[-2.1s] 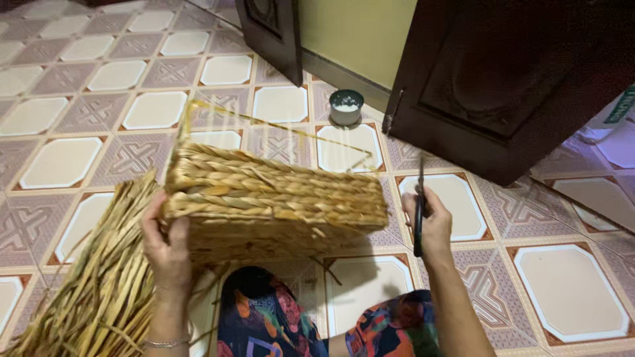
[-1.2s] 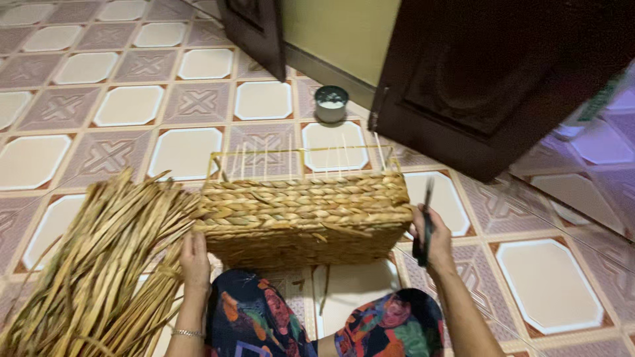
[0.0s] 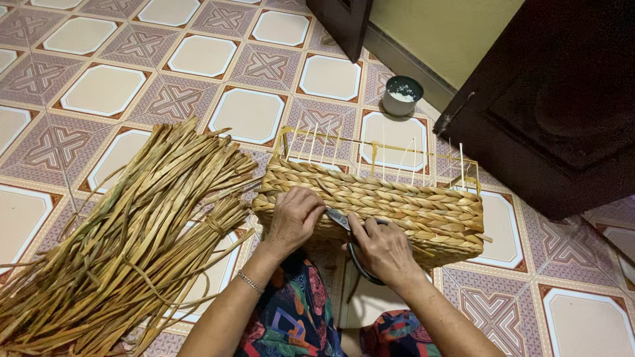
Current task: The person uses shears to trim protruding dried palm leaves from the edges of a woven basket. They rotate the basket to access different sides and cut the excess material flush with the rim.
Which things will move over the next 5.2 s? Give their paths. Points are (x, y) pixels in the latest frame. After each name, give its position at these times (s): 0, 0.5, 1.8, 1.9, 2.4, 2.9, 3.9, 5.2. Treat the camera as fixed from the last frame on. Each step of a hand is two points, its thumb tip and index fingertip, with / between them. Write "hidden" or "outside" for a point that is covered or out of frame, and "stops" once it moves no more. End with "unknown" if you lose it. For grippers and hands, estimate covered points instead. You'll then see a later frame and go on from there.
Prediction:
black-handled shears: (353, 231) (374, 222) (360, 204) (361, 206) (310, 205) (303, 207) (419, 244) (386, 236)
left hand: (322, 209)/(320, 205) (316, 190)/(321, 190) (252, 163)/(252, 160) (235, 172)/(232, 165) (269, 193)/(268, 192) (267, 189)/(267, 191) (336, 230)/(333, 219) (310, 214)/(314, 214)
right hand: (346, 246)/(351, 213) (371, 238)/(377, 203) (360, 215)/(359, 188) (363, 218)/(363, 187) (316, 221)/(307, 191) (305, 217)/(303, 190) (411, 260)/(420, 226) (377, 247)/(383, 213)

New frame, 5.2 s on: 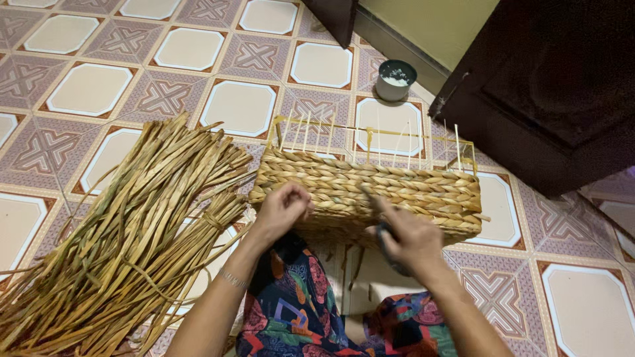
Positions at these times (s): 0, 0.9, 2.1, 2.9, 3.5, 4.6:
black-handled shears: (381, 220) (450, 239) (422, 233) (415, 247) (409, 242) (431, 250)
short dried leaf strip: hidden (400, 233) (381, 258) (355, 246) (353, 246) (363, 253)
left hand: (303, 203)/(307, 203) (401, 232)/(404, 234) (383, 262)/(384, 257) (362, 234)/(365, 237) (361, 236)/(362, 237) (373, 236)/(374, 237)
right hand: (372, 231)/(376, 197) (437, 254)/(443, 220) (413, 246)/(421, 215) (400, 251)/(394, 239) (393, 246)/(397, 250) (415, 255)/(407, 240)

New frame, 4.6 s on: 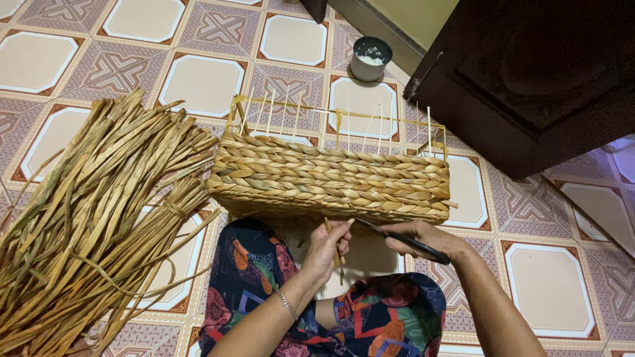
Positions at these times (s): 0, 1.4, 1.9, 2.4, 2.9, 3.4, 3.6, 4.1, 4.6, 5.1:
black-handled shears: (403, 239) (372, 206) (442, 229) (475, 257) (458, 242) (450, 236) (456, 234) (456, 233) (464, 235) (449, 232)
left hand: (346, 224)/(347, 226) (257, 192)/(249, 204) (248, 203)/(242, 207) (390, 217)/(392, 212) (443, 200)/(440, 203) (436, 200)/(436, 196) (433, 199)/(439, 191) (435, 202)/(440, 197) (400, 174)/(407, 160) (438, 191)/(440, 182)
right hand: (386, 244)/(380, 229) (358, 213)/(355, 191) (448, 238)/(432, 212) (450, 267)/(477, 237) (436, 256)/(461, 224) (431, 246)/(454, 217) (436, 249)/(461, 217) (435, 245)/(462, 217) (441, 247)/(468, 221) (430, 248)/(456, 219)

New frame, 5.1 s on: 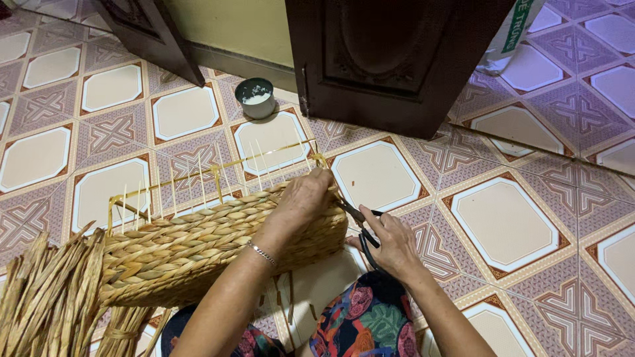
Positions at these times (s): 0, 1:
left hand: (331, 193)/(329, 184) (299, 195)/(300, 163)

